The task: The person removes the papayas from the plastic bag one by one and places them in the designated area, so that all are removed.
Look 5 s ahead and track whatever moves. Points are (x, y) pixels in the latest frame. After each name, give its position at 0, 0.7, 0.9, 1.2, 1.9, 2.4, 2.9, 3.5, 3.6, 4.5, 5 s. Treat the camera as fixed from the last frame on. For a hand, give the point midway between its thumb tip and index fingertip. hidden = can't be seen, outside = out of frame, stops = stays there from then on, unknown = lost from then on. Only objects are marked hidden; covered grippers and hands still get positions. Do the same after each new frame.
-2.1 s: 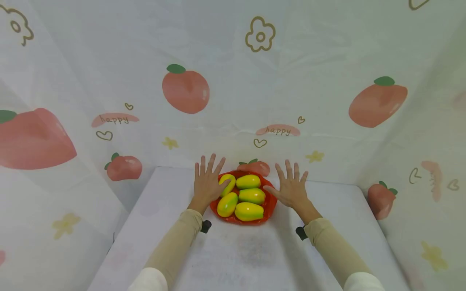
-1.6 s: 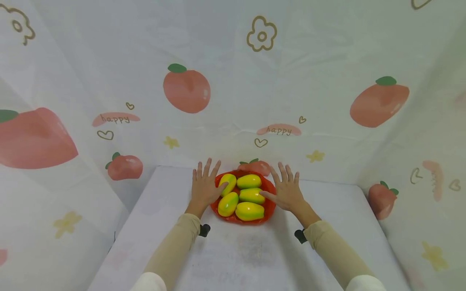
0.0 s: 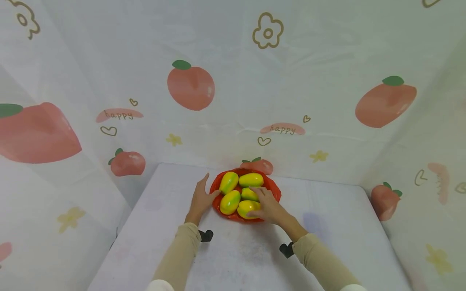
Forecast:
yellow-green papaya: (250, 210) (250, 209) (250, 209) (249, 211) (249, 210) (249, 207) (253, 200) (267, 189) (270, 188) (292, 184) (298, 185)
left hand: (211, 183) (213, 190) stops
right hand: (246, 202) (245, 207) (245, 210) (246, 211) (245, 211) (246, 208) (251, 202) (265, 191) (268, 190) (290, 185) (298, 185)

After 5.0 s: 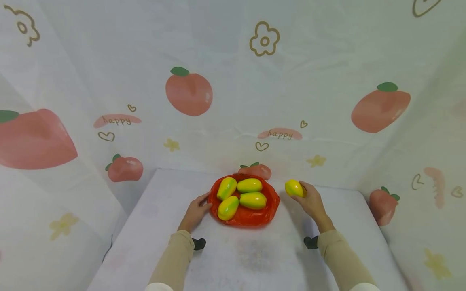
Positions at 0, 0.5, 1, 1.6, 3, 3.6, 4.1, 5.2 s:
yellow-green papaya: (296, 190) (299, 192) (299, 196) (298, 199) (297, 202) stops
right hand: (296, 190) (299, 194) (300, 197) (300, 195) (289, 183) (275, 187) (263, 192) (244, 199)

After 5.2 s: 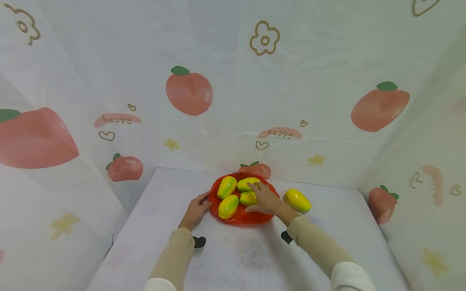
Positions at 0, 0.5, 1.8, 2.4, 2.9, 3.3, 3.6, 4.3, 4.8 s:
yellow-green papaya: (252, 199) (251, 199) (249, 198) (257, 190) (270, 185) (281, 182) (289, 182) (305, 187) (312, 191)
right hand: (244, 198) (244, 202) (244, 196) (254, 191) (268, 186) (281, 183) (290, 183) (305, 188) (314, 193)

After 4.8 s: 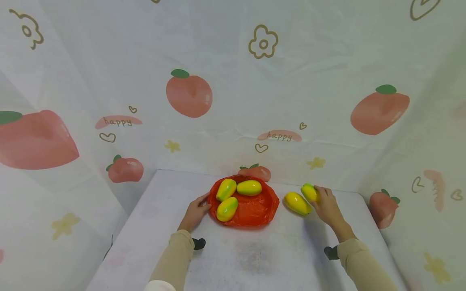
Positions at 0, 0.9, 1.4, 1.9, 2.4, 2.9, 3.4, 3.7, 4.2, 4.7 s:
yellow-green papaya: (311, 194) (316, 202) (316, 204) stops
right hand: (313, 196) (319, 204) (318, 205) (319, 204) (315, 196) (304, 186) (291, 181) (284, 182) (273, 186) (263, 187)

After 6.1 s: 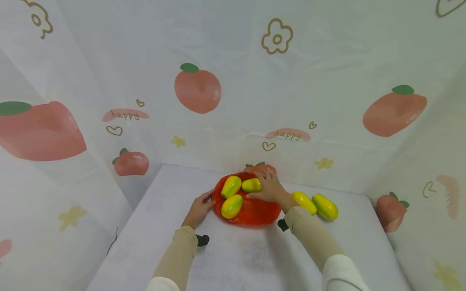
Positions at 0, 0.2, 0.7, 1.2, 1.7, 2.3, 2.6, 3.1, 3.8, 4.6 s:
yellow-green papaya: (253, 186) (253, 186) (253, 186) (252, 187) (251, 193) (251, 190) (252, 187) (254, 185) (265, 182) (285, 185)
right hand: (248, 185) (246, 184) (245, 186) (245, 187) (248, 193) (248, 190) (249, 188) (251, 186) (263, 182) (284, 186)

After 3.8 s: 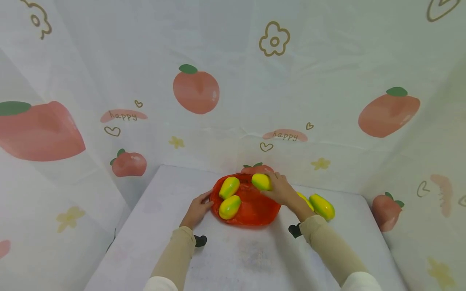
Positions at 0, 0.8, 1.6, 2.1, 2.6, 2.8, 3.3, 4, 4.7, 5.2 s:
yellow-green papaya: (263, 183) (283, 185) (294, 199) (296, 211) (295, 216) (296, 217) (295, 218) stops
right hand: (261, 183) (282, 186) (294, 202) (296, 213) (296, 219) (296, 219) (295, 219) (297, 208) (291, 195) (278, 192)

